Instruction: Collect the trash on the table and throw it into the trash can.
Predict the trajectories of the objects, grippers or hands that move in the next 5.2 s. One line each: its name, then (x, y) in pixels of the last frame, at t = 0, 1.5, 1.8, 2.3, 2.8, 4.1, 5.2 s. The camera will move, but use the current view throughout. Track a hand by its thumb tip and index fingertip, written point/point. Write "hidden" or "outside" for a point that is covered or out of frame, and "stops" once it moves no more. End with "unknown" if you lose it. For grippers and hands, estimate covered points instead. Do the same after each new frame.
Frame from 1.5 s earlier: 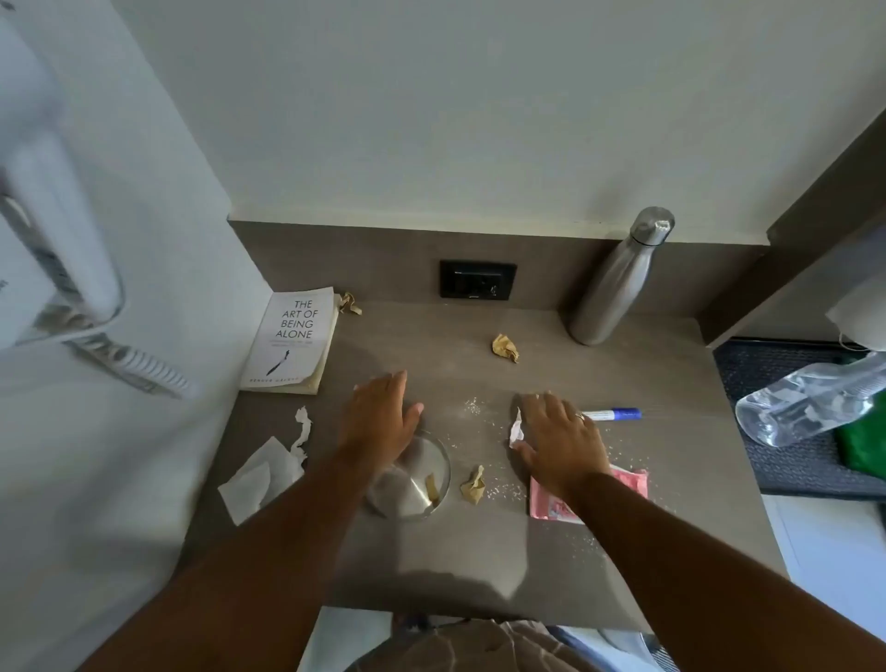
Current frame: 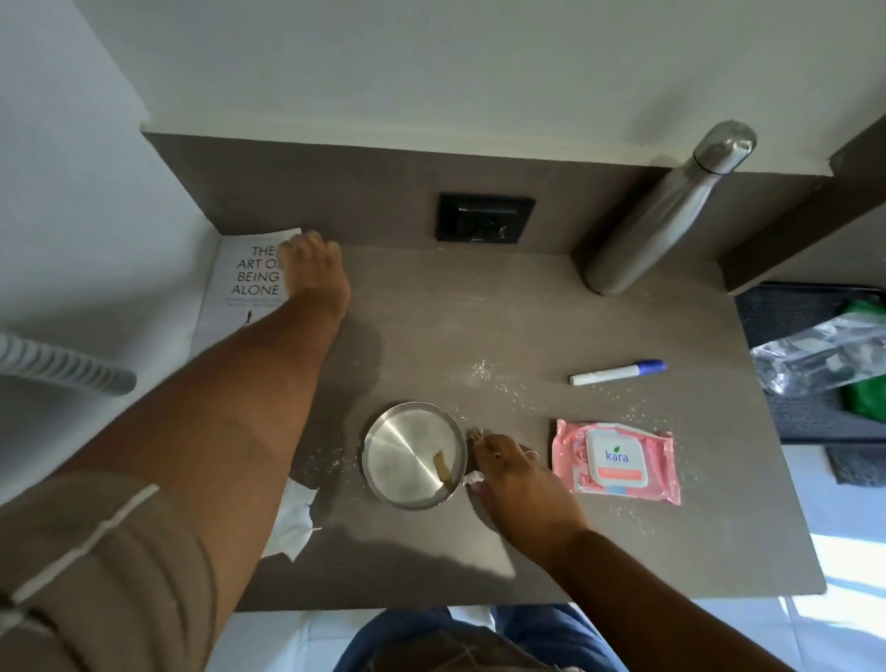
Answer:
white tissue paper: (291, 520) (251, 545) (244, 535) (208, 509) outside (656, 529) (674, 546)
crumpled brown and white paper scraps: (479, 452) hidden (426, 480) (465, 448) (685, 520) (662, 552) hidden
left hand: (323, 274)/(316, 261) (274, 509)/(274, 497) (242, 479)/(249, 462) (179, 452)/(187, 450) (554, 543)/(558, 544) (635, 533)/(634, 530) (670, 570)/(676, 542)
right hand: (476, 482)/(469, 451) (436, 464)/(429, 453) (438, 470)/(423, 459) (451, 463)/(460, 461) (674, 550)/(690, 541) (661, 553)/(656, 544) (752, 619)/(730, 578)

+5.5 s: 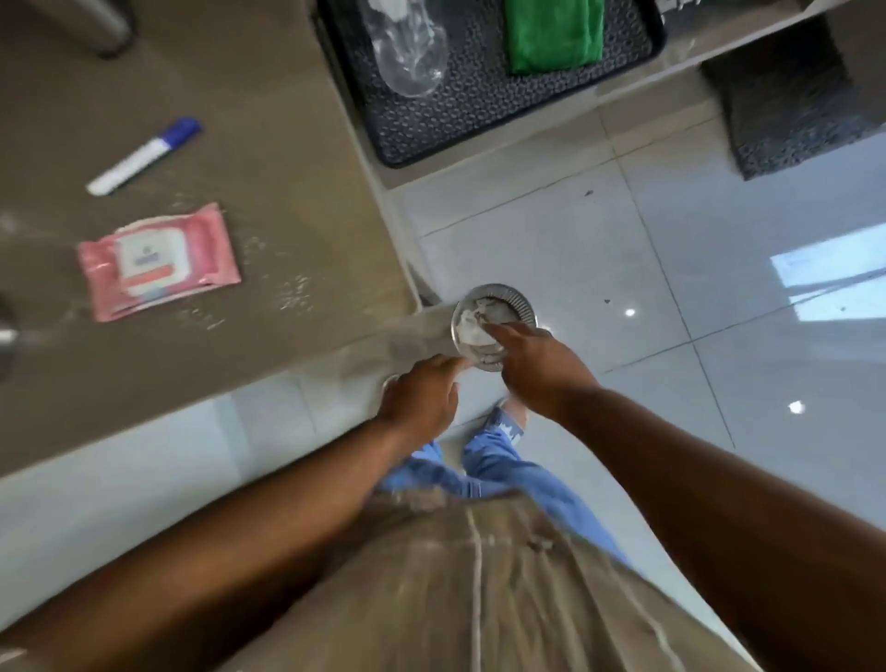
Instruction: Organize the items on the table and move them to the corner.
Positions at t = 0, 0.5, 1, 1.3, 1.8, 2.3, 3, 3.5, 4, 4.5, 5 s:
pink wet wipes pack: (158, 260) (158, 260) (158, 260) (151, 259) (61, 253) outside outside stops
white marker with blue cap: (144, 155) (144, 155) (144, 155) (144, 155) (144, 155) (144, 155) (144, 155) (153, 156) outside outside outside
left hand: (453, 384)/(468, 357) (103, 370)/(122, 350) outside outside outside outside outside (103, 173)/(101, 160) outside outside outside
right hand: (510, 363)/(484, 322) (215, 351)/(167, 320) outside (95, 328)/(74, 237) (44, 299)/(4, 216) outside outside (176, 124)/(162, 131) outside outside outside/(11, 102)

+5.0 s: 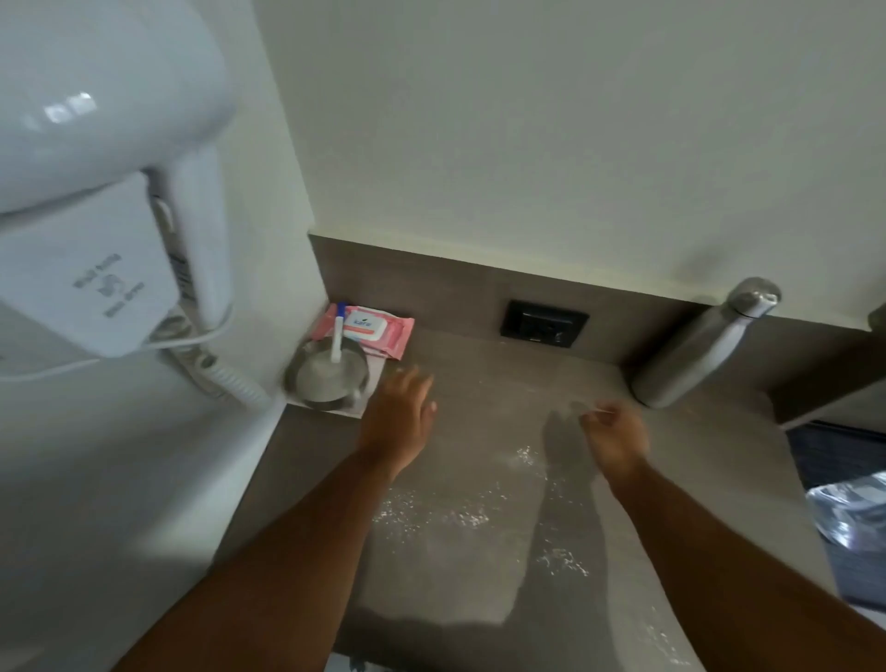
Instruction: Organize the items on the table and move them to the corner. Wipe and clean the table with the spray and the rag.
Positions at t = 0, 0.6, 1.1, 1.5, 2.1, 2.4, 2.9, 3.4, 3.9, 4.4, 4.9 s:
steel water bottle: (700, 348) (676, 335) (448, 315) (398, 281) (408, 288) stops
clear spray bottle with green and white nozzle: (850, 510) (850, 510) (850, 510) (850, 510) (850, 510) (850, 510) (850, 510) (850, 510) outside outside outside
left hand: (431, 405)/(425, 375) (434, 439)/(419, 405) (325, 469)/(289, 434) (323, 467)/(290, 432) (323, 467)/(290, 431) (324, 465)/(291, 429) (598, 483)/(579, 432) (733, 485)/(713, 432) (726, 483)/(707, 431) (580, 527)/(557, 468) (325, 539)/(281, 494)
right hand: (582, 413)/(597, 408) (631, 352)/(681, 349) (419, 348)/(450, 328) (384, 324)/(418, 298) (396, 330)/(423, 315) (417, 339)/(443, 316) (677, 515)/(688, 489) outside outside outside/(871, 660) (480, 645)/(488, 671)

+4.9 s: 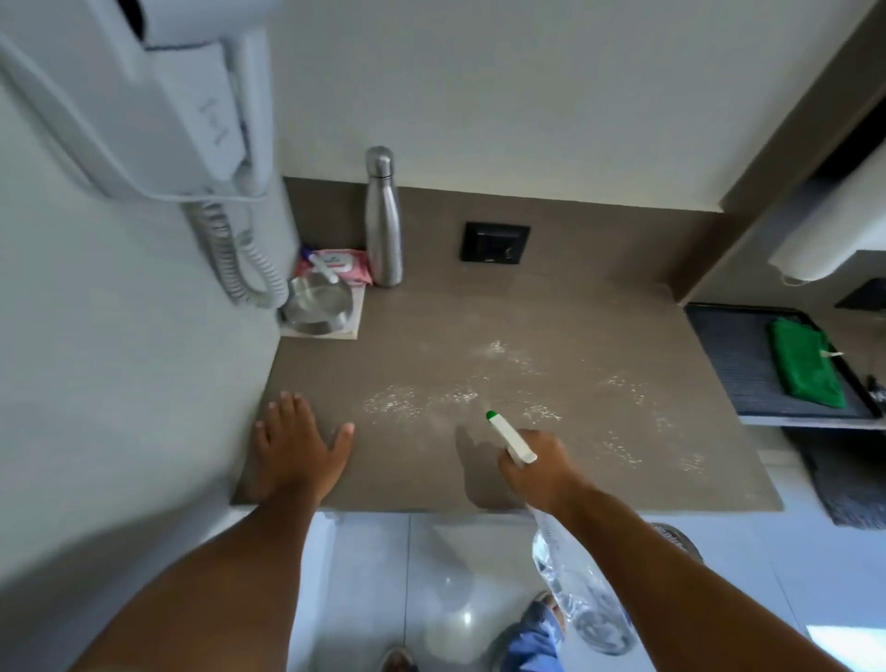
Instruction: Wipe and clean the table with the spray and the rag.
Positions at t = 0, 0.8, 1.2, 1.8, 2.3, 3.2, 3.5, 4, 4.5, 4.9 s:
clear spray bottle with green and white nozzle: (568, 554) (578, 558) (572, 554) (675, 567) (814, 496) (804, 319) (782, 336) stops
green cloth rag: (806, 362) (806, 362) (806, 362) (806, 362) (806, 362) (806, 362) (806, 362) (850, 348) (766, 329) (681, 367)
left hand: (347, 431)/(298, 408) (348, 428)/(300, 401) (347, 428)/(300, 403) (359, 422)/(310, 400) (560, 370)/(522, 334) (686, 339)/(660, 308) (682, 341)/(656, 309) (679, 342)/(654, 311) (658, 337)/(648, 308) (526, 323)/(505, 295)
right hand: (496, 461)/(507, 470) (520, 441)/(531, 454) (519, 433)/(527, 443) (632, 436)/(644, 442) (782, 366)/(791, 367) (820, 281)/(851, 263) (816, 380)/(819, 387) (857, 356)/(858, 362) (799, 339)/(782, 334) (687, 384)/(694, 351)

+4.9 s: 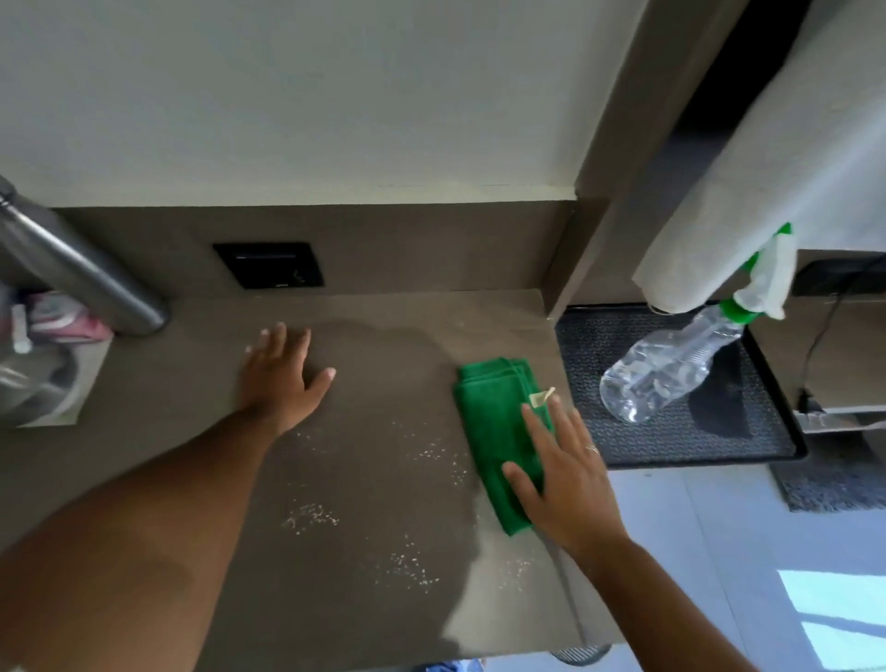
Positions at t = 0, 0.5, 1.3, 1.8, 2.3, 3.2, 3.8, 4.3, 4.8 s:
green cloth rag: (507, 436) (385, 382) (574, 541) (557, 595) (524, 349) (229, 473) (291, 530) (347, 496) (200, 444)
left hand: (328, 372)/(305, 332) (320, 369)/(306, 331) (320, 373)/(309, 336) (323, 372)/(311, 335) (322, 369)/(309, 332) outside outside outside outside
right hand: (508, 466)/(531, 409) (367, 397)/(362, 354) (507, 534)/(540, 483) (519, 583)/(564, 546) (483, 334)/(510, 308) (167, 493)/(169, 444) (218, 540)/(249, 481) (279, 493)/(308, 441) (133, 465)/(145, 418)

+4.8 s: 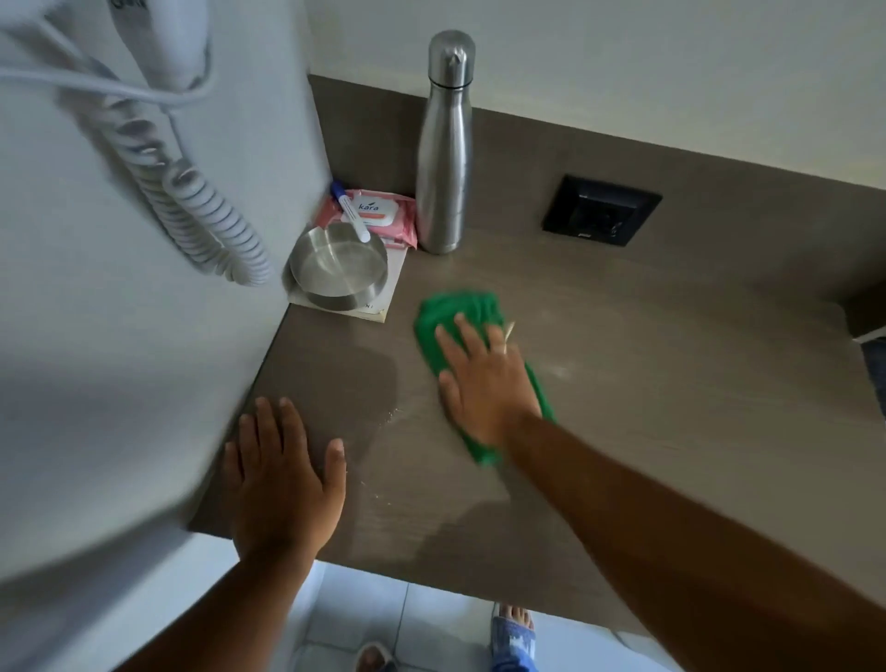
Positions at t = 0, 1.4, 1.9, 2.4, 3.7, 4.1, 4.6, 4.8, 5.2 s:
green cloth rag: (478, 371) (478, 371) (484, 362) (455, 406) (381, 404) (295, 459) (327, 500) (403, 533) (499, 543)
left hand: (331, 446)/(279, 412) (333, 448)/(281, 411) (332, 445)/(282, 405) (494, 395)/(429, 354) (410, 399)/(373, 359) (307, 456)/(285, 415) (333, 497)/(314, 456) (376, 550)/(387, 485) (492, 579)/(495, 513)
right hand: (444, 375)/(446, 333) (440, 379)/(437, 340) (439, 381)/(431, 337) (527, 386)/(520, 341) stops

